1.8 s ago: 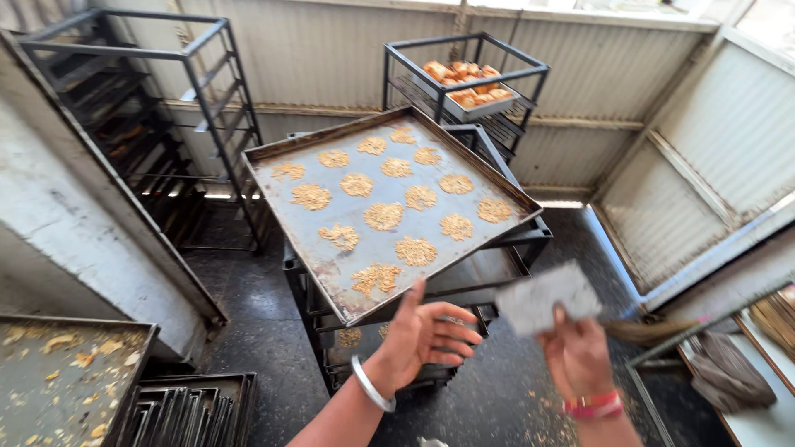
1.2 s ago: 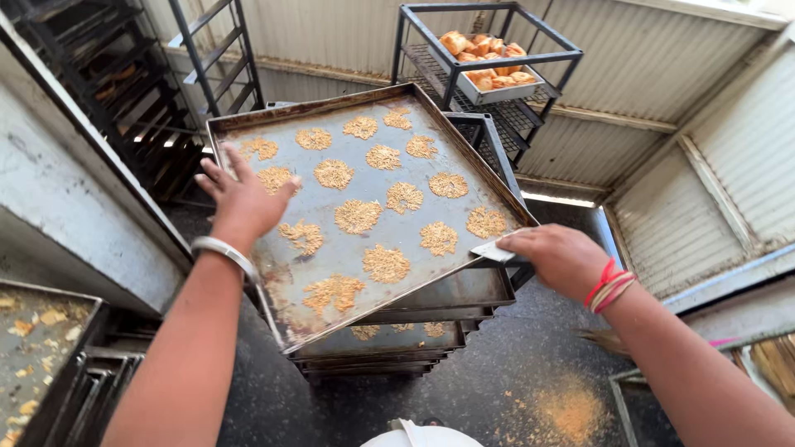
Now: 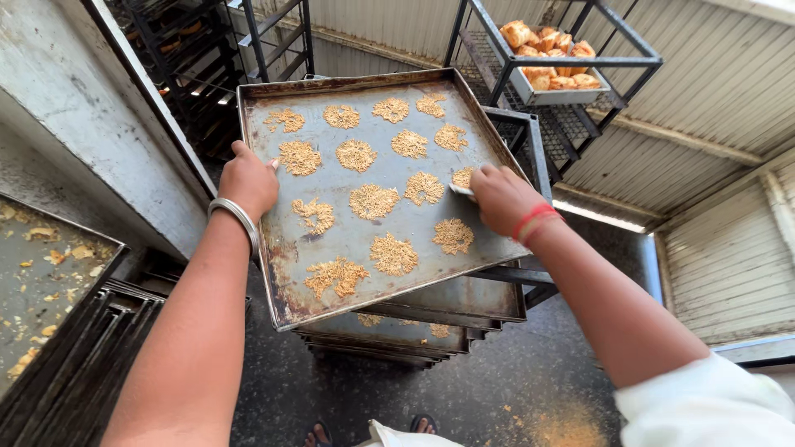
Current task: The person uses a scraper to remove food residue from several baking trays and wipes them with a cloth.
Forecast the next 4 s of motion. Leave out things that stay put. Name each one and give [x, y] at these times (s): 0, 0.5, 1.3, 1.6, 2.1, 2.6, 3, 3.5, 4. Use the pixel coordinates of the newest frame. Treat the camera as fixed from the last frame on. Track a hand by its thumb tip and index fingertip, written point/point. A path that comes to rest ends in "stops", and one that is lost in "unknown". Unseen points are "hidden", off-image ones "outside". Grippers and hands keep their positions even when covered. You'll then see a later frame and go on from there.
flat metal scraper: [463, 190] [501, 234] [472, 205] [475, 191] [469, 170] [484, 185] [505, 245] [442, 133] [417, 83]
right hand: [485, 201]/[482, 193] [511, 234]/[519, 230] [480, 202]/[497, 200] [477, 198]/[491, 194] [472, 189]/[488, 184] [491, 198]/[506, 190] [535, 245]/[509, 238] [463, 137]/[459, 133] [431, 94]/[427, 82]

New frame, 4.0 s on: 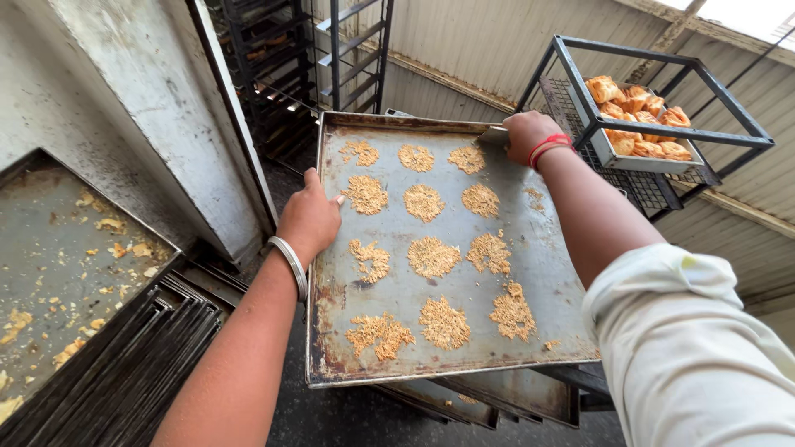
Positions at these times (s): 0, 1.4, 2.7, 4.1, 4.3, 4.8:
flat metal scraper: [497, 137] [498, 130] [506, 170] [495, 197] [547, 272] [558, 333]
right hand: [510, 150]/[508, 137] [504, 146]/[517, 131] [512, 178]/[525, 165] [508, 223]/[514, 217] [535, 284]/[549, 263] [563, 344]/[536, 315]

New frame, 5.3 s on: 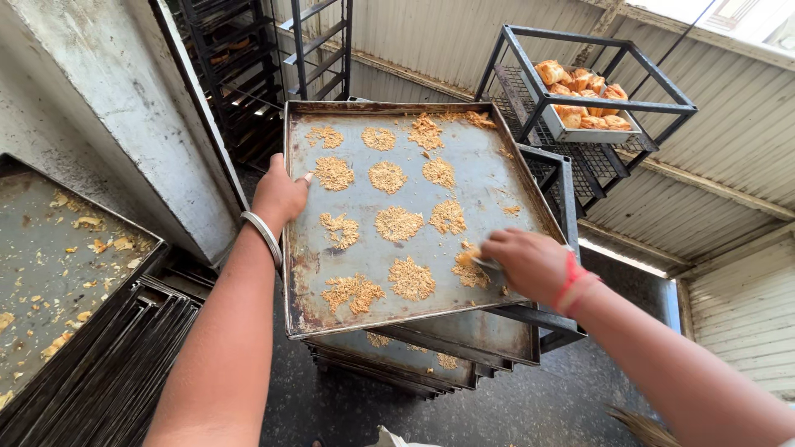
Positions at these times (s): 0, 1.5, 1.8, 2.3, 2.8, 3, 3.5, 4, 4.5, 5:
flat metal scraper: [488, 264] [416, 250] [494, 266] [433, 190] [465, 227] [434, 177] [478, 251] [415, 184] [468, 215] [431, 140]
right hand: [503, 262]/[478, 252] [425, 252]/[420, 250] [496, 271]/[496, 262] [446, 193]/[446, 185] [474, 229]/[469, 219] [445, 185]/[443, 177] [487, 259]/[486, 256] [425, 192]/[426, 184] [480, 220]/[479, 215] [442, 152]/[445, 142]

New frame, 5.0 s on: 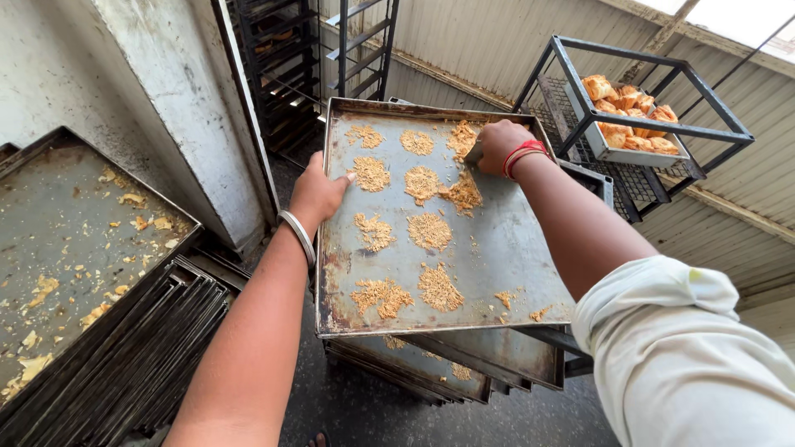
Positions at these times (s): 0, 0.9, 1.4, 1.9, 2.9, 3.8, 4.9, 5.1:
flat metal scraper: [475, 154] [451, 149] [492, 238] [472, 138] [443, 132] [495, 284] [407, 289] [394, 274]
right hand: [485, 166]/[488, 157] [458, 160]/[463, 148] [500, 247]/[500, 238] [482, 144]/[487, 135] [450, 143]/[454, 131] [491, 293]/[500, 286] [425, 291]/[425, 284] [408, 273]/[409, 266]

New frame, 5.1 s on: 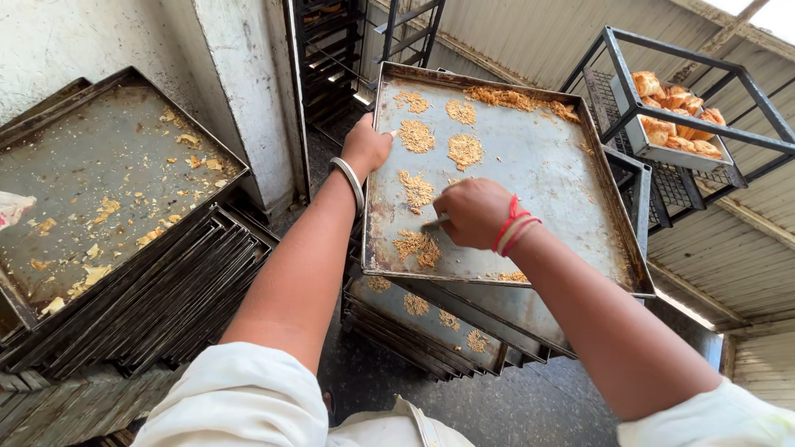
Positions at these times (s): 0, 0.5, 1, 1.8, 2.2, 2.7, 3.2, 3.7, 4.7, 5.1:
flat metal scraper: [435, 226] [419, 229] [404, 232] [393, 218] [416, 259] [450, 249] [478, 170] [495, 235] [435, 219] [439, 159]
right hand: [449, 226]/[450, 220] [410, 219]/[408, 213] [417, 230]/[417, 222] [407, 215]/[414, 215] [433, 253]/[432, 247] [464, 251]/[464, 247] [480, 172]/[494, 170] [509, 237]/[511, 236] [441, 221]/[456, 216] [444, 163]/[454, 159]

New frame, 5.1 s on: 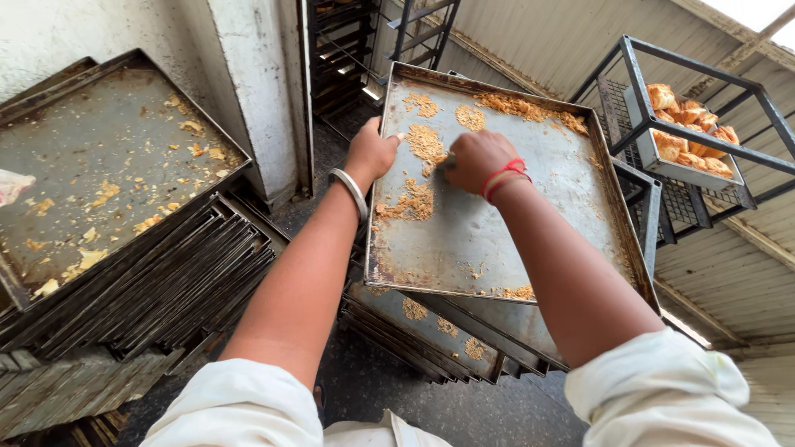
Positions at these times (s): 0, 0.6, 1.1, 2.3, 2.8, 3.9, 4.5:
flat metal scraper: [445, 166] [479, 180] [489, 180] [444, 229] [398, 154] [475, 159] [465, 194]
left hand: [400, 136]/[389, 124] [403, 136]/[390, 125] [403, 137]/[391, 124] [403, 138]/[389, 126] [387, 115]/[387, 127] [398, 136]/[390, 129] [400, 140]/[390, 131]
right hand: [450, 171]/[460, 167] [473, 192]/[487, 186] [490, 189]/[505, 185] [452, 235]/[449, 228] [409, 163]/[408, 156] [481, 167]/[482, 161] [473, 198]/[471, 195]

